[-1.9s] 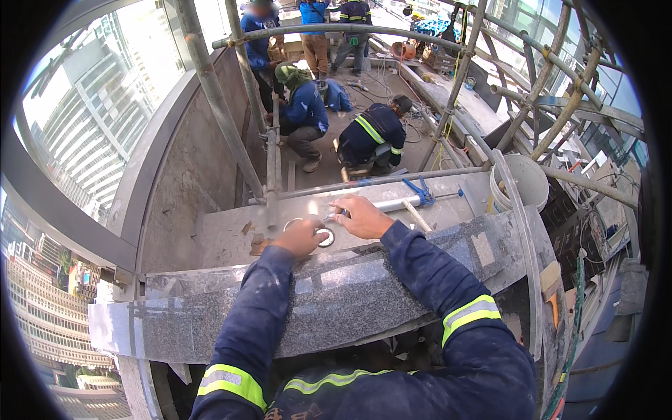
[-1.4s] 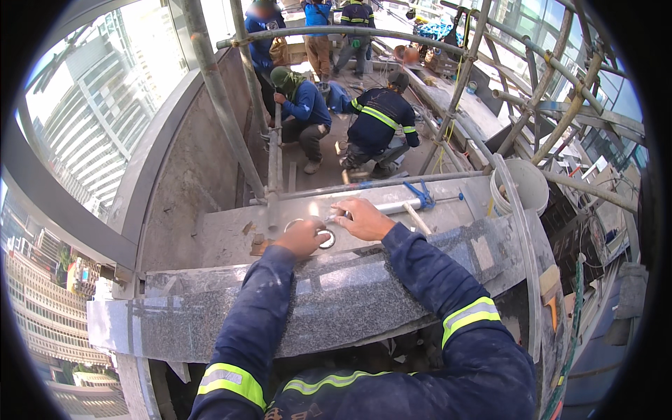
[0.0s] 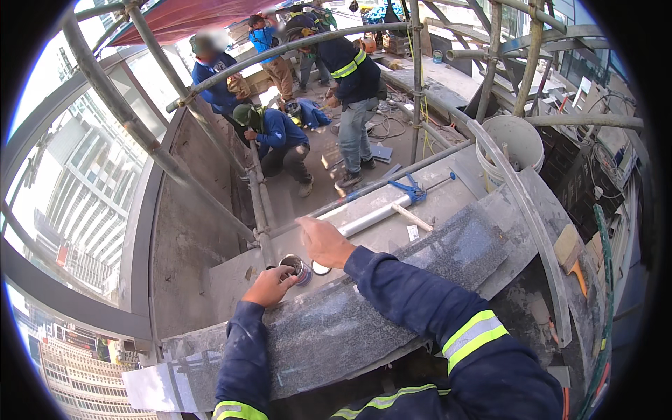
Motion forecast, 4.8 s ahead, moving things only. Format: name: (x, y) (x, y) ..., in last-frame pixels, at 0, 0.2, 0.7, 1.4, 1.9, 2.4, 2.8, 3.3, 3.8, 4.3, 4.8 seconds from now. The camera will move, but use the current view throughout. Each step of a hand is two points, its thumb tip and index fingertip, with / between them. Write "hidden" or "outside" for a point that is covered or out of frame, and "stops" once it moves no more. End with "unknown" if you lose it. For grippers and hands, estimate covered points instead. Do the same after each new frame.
right hand: (303, 231)/(298, 216) (295, 240)/(298, 217) (300, 245)/(303, 222) (299, 249)/(299, 227) (298, 250)/(296, 226) (297, 247)/(295, 226) (297, 246)/(296, 226) (297, 246)/(294, 225) (299, 245)/(294, 226) (300, 242)/(297, 220) (301, 237)/(298, 209)

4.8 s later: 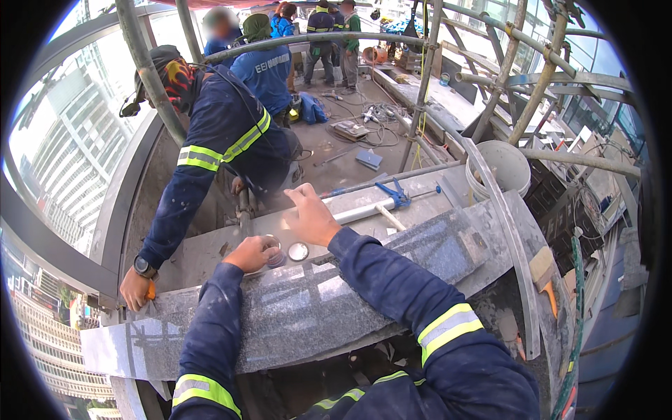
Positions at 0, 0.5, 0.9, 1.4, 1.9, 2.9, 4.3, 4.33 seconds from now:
right hand: (287, 214)/(288, 187) (309, 179)/(345, 144) (299, 188)/(332, 149) (294, 196)/(321, 158) (291, 199)/(315, 162) (289, 200)/(312, 165) stops

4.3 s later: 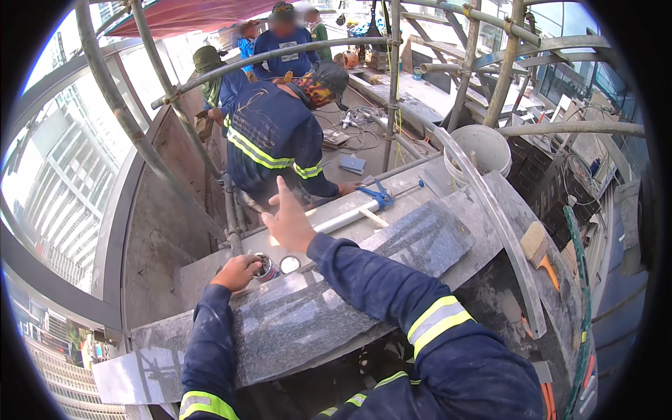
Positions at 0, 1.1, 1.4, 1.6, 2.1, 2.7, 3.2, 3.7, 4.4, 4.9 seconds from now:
left hand: (258, 264)/(258, 260) (247, 254)/(247, 253) (258, 258)/(256, 256) (257, 263)/(255, 259) (258, 258)/(256, 255) (258, 259)/(257, 257) (255, 255)/(255, 253) (251, 255)/(251, 253) stops
right hand: (266, 215)/(282, 176) (557, 244)/(563, 225) (514, 233)/(521, 216) (510, 228)/(520, 210) (505, 202)/(516, 185) (498, 204)/(507, 192) stops

